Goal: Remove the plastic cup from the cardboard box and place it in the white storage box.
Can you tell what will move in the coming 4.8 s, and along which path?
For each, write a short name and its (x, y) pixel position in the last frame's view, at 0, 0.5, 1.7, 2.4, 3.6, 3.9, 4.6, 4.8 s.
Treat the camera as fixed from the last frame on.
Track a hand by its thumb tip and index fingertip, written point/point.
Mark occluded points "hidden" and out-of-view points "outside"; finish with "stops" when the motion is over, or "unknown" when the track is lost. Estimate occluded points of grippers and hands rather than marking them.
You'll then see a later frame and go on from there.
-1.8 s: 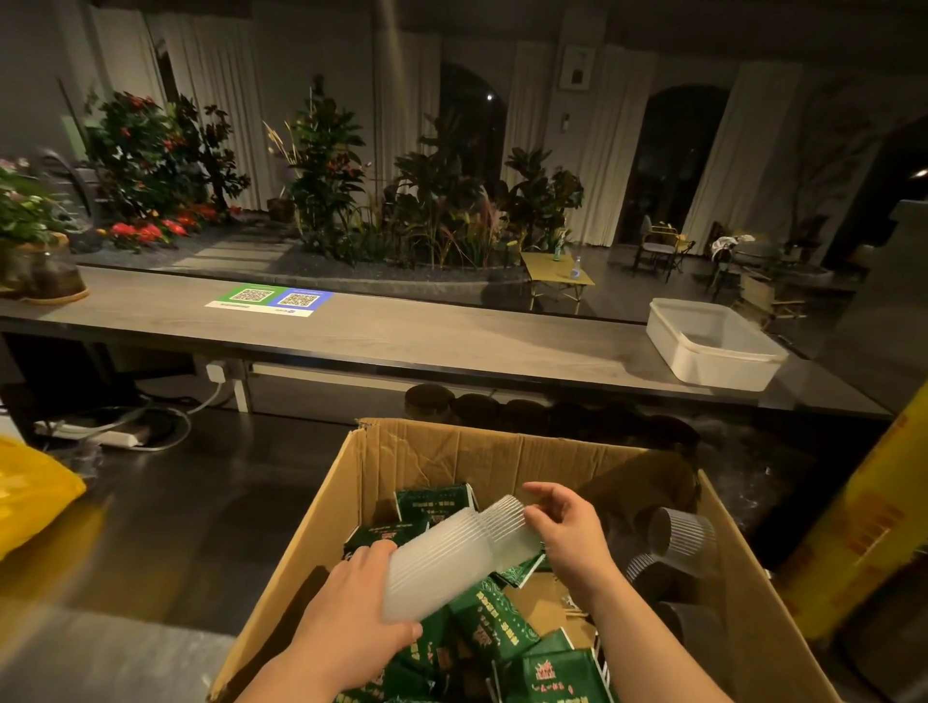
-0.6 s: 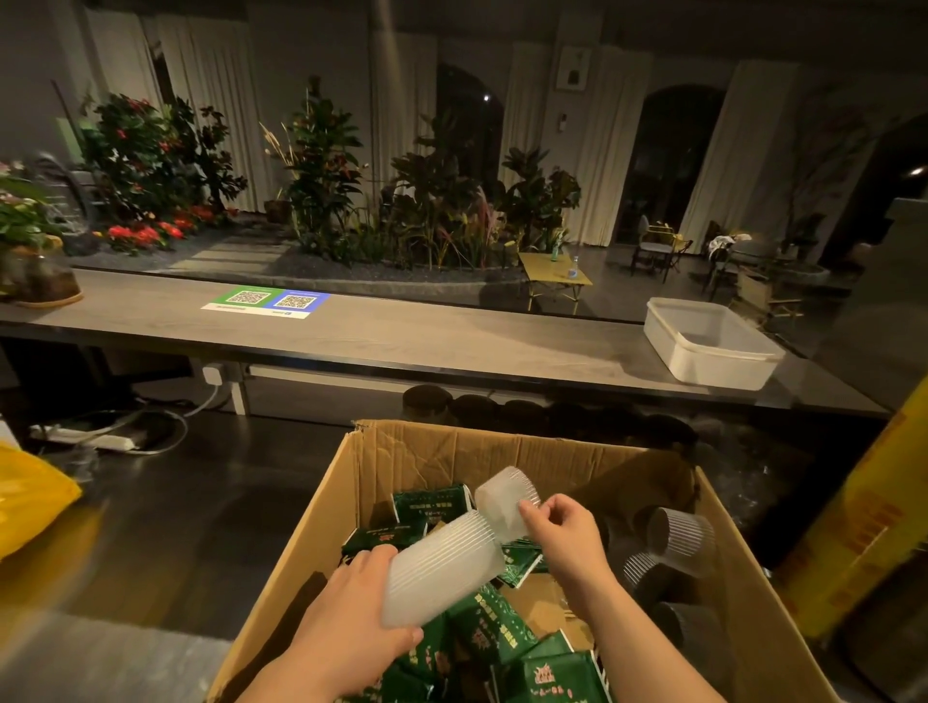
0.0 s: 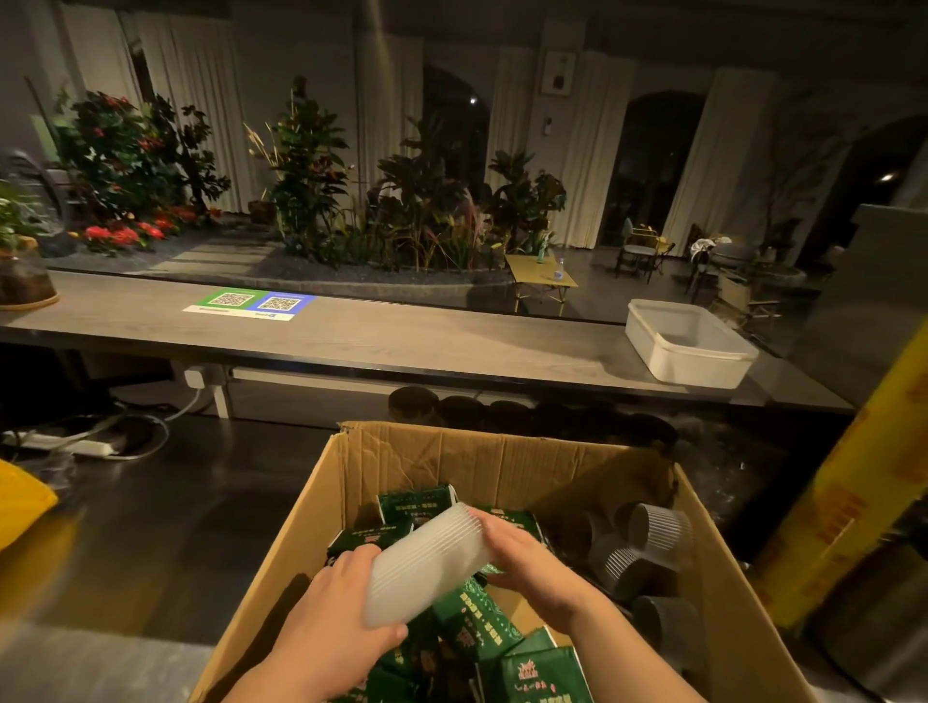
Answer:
stack of ribbed translucent plastic cups: (420, 568) (428, 564) (441, 582) (436, 578) (448, 594) stops
ribbed translucent plastic cup: (658, 529) (653, 530) (523, 537) hidden hidden hidden hidden hidden
ribbed translucent plastic cup: (619, 567) (619, 567) (619, 567) (568, 582) hidden hidden hidden hidden
ribbed translucent plastic cup: (667, 628) (667, 628) (667, 628) (667, 628) (667, 628) (654, 627) (624, 625) (616, 618)
left hand: (410, 618)/(390, 543) (414, 618)/(395, 542) (416, 635)/(407, 550) (414, 629)/(402, 550) (419, 648)/(414, 564) (417, 642)/(411, 561) stops
right hand: (474, 522)/(459, 507) (624, 543)/(668, 525) (544, 536)/(535, 528) (539, 602)/(576, 551) (533, 516)/(515, 518) (624, 590)/(641, 564) (592, 591)/(629, 589) (581, 576)/(616, 574)

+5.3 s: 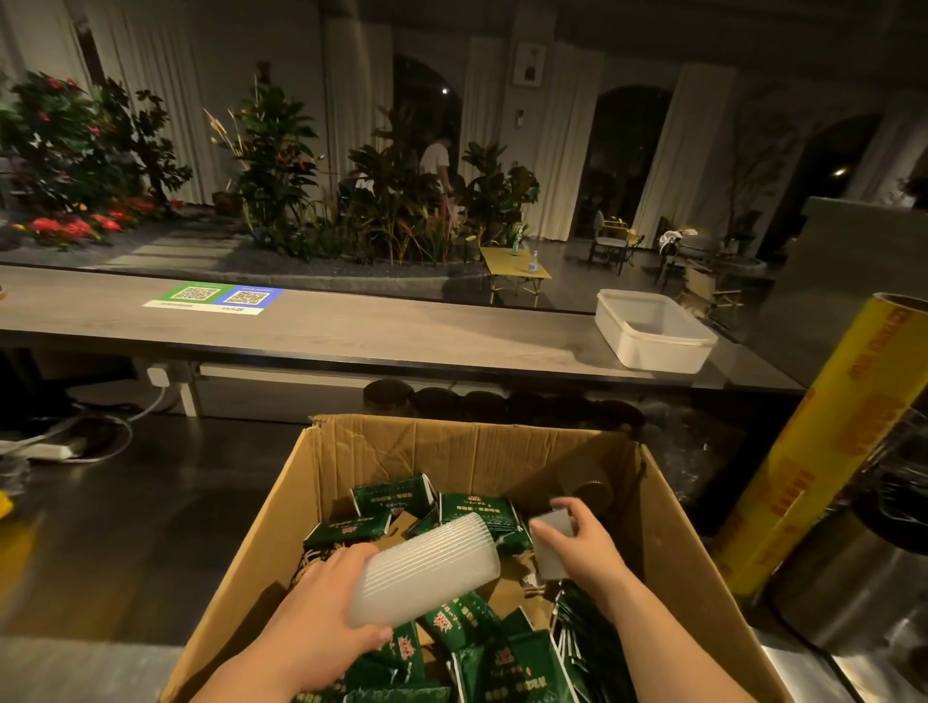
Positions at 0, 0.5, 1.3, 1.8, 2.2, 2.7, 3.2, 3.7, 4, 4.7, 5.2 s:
stack of ribbed translucent plastic cups: (422, 573) (431, 567) (422, 586) (404, 554) (407, 557) (411, 559) (410, 560) (417, 576) (424, 594) (420, 579) (419, 581)
ribbed translucent plastic cup: (552, 544) (514, 536) hidden hidden hidden hidden hidden hidden hidden hidden hidden
ribbed translucent plastic cup: (586, 486) (586, 486) (586, 486) (572, 474) (561, 465) (480, 504) (506, 523) (512, 529) (483, 568) hidden hidden
left hand: (394, 623)/(387, 545) (399, 619)/(392, 540) (391, 656)/(394, 553) (384, 613)/(374, 532) (386, 618)/(379, 532) (387, 623)/(379, 536) (386, 621)/(380, 535) (386, 642)/(391, 550) (390, 650)/(399, 554) (384, 642)/(393, 553) (387, 642)/(392, 553)
right hand: (533, 523)/(546, 503) (506, 491)/(492, 490) (468, 511)/(445, 509) (572, 488)/(580, 475) (580, 471)/(576, 468) (485, 522)/(503, 534) (498, 527)/(520, 480) (498, 496)/(498, 493) (477, 506)/(452, 505) (560, 544)/(567, 511) (562, 546)/(568, 512)

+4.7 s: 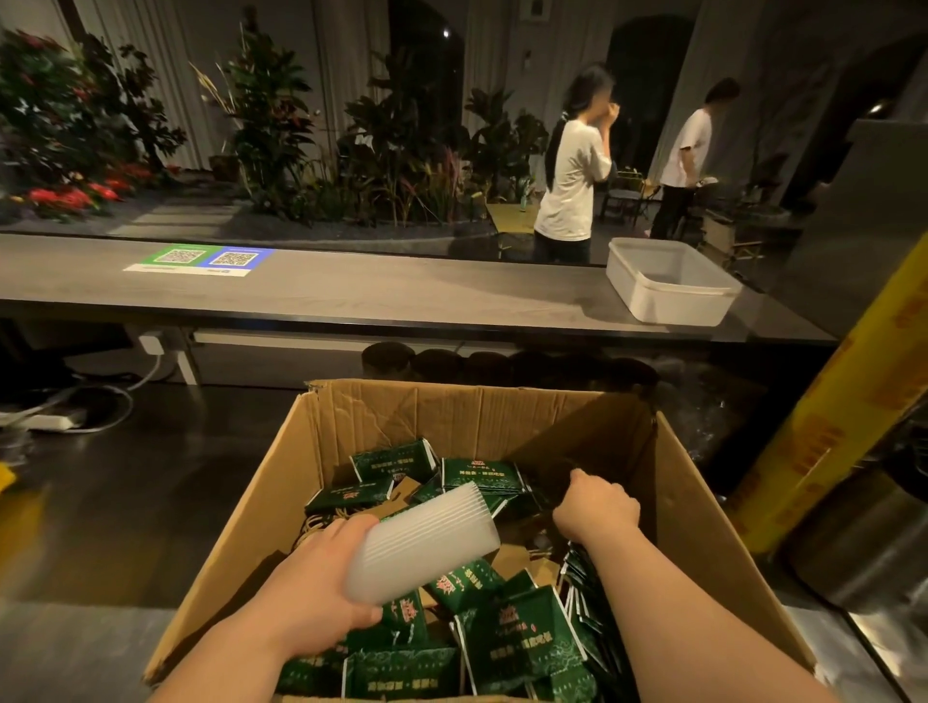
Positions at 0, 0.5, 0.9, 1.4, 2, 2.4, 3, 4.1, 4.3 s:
stack of ribbed translucent plastic cups: (419, 545) (418, 547) (418, 544) (418, 545) (414, 535) (415, 539) (417, 537) (438, 503) (459, 505)
ribbed translucent plastic cup: (554, 483) (554, 483) (558, 484) (553, 466) (479, 483) hidden hidden hidden hidden
left hand: (383, 608)/(390, 519) (386, 608)/(389, 520) (386, 607)/(389, 517) (387, 607)/(388, 520) (391, 601)/(381, 517) (384, 604)/(380, 517) (383, 599)/(380, 514) (401, 584)/(400, 482) (406, 594)/(412, 471)
right hand: (567, 507)/(574, 473) (569, 509)/(576, 474) (546, 514)/(550, 478) (553, 460)/(550, 452) (488, 478)/(470, 485) (558, 497)/(552, 475) (594, 536)/(608, 536) (486, 444)/(486, 407) (489, 472)/(504, 408)

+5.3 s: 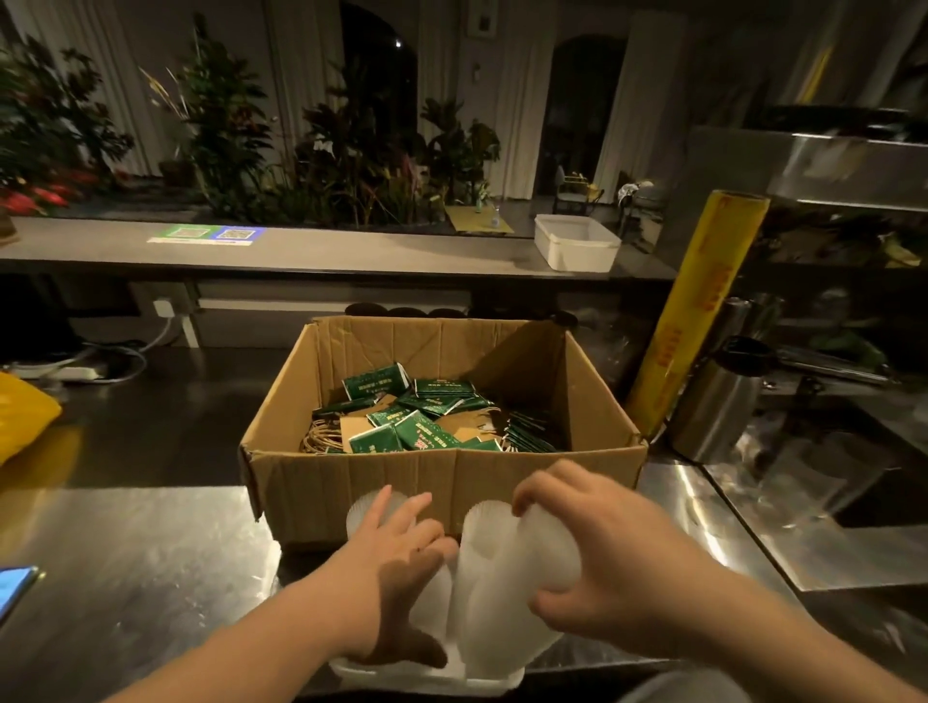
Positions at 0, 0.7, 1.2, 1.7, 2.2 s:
stack of ribbed translucent plastic cups: (518, 591) (455, 615) (447, 613) (443, 641) (454, 624)
left hand: (458, 637)/(473, 539) (421, 623)/(448, 558) (416, 628)/(448, 555) (402, 651)/(428, 575) (392, 527)/(408, 503)
right hand: (514, 595)/(493, 504) (439, 645)/(412, 580) (450, 649)/(391, 608) (436, 642)/(416, 612) (473, 532)/(479, 514)

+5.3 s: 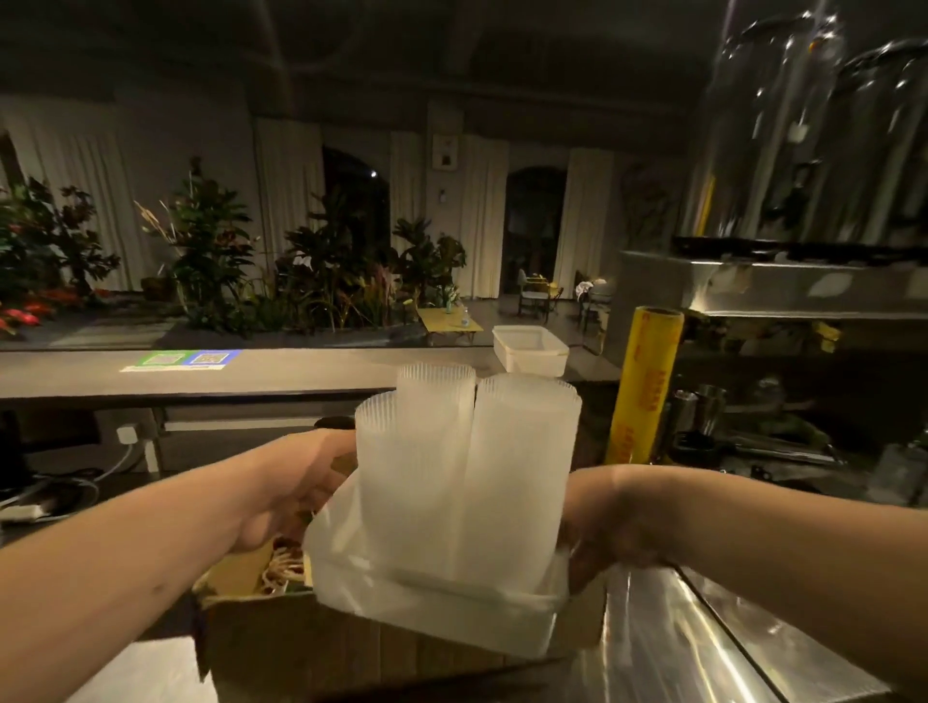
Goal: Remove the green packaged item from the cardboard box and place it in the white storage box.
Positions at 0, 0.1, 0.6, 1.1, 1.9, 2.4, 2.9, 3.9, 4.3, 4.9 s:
stack of ribbed translucent plastic cups: (515, 490) (508, 448) (472, 325) (450, 305) (466, 317) stops
white plastic storage box: (435, 573) (433, 520) (443, 364) (450, 343) (450, 348) (452, 353) stops
white plastic storage box: (529, 351) (529, 351) (529, 351) (529, 351) (529, 351) (530, 345) (539, 342) (411, 450) (415, 609) outside
left hand: (388, 442)/(388, 469) (396, 408)/(399, 433) (391, 365)/(384, 367) (437, 338)/(434, 338) (426, 348)/(430, 347) (423, 357)/(426, 347) (418, 340)/(408, 340) (325, 454)/(327, 449) (319, 642)/(314, 620) outside
right hand: (542, 569)/(522, 551) (541, 522)/(523, 515) (498, 382)/(502, 380) (464, 350)/(468, 349) (459, 354)/(468, 359) (516, 363)/(517, 356) (521, 346)/(522, 350) (479, 500)/(486, 496) (492, 581)/(496, 517) outside

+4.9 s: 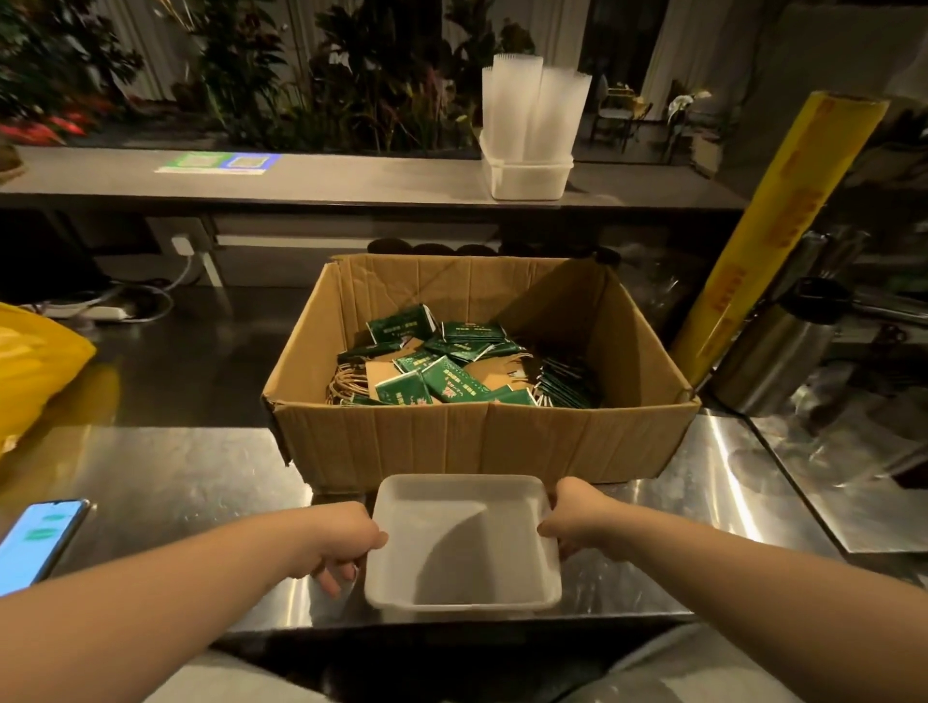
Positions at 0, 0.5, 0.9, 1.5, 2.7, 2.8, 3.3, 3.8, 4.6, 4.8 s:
white plastic storage box: (463, 545) (462, 557) (461, 525) (461, 525) (461, 525) (461, 525) (461, 525) (461, 525) (461, 525) hidden
bunch of green packets: hidden hidden (404, 378) (410, 395) (410, 365) (405, 367) (410, 394) (379, 341) (346, 328) (360, 336)
green packet: hidden (500, 399) (500, 399) (495, 420) (442, 359) (442, 362) (444, 360) hidden hidden hidden
green packets: (452, 383) (452, 383) (452, 383) (452, 383) (452, 383) (452, 383) (452, 383) (452, 383) (438, 361) (448, 347)
left hand: (380, 534)/(371, 548) (389, 533)/(363, 554) (414, 319)/(423, 321) (404, 388)/(419, 357) (409, 331)/(426, 345) (413, 323)/(428, 343) (436, 359)/(432, 354) (391, 334)/(405, 334) (354, 300)/(370, 309) (374, 310)/(387, 323)
right hand: (547, 540)/(542, 520) (533, 534)/(544, 526) (486, 327)/(484, 327) (496, 410)/(498, 400) (443, 345)/(450, 340) (443, 344)/(449, 338) (409, 342)/(415, 319) (436, 322)/(438, 322) (459, 354)/(459, 352) (464, 343)/(464, 342)

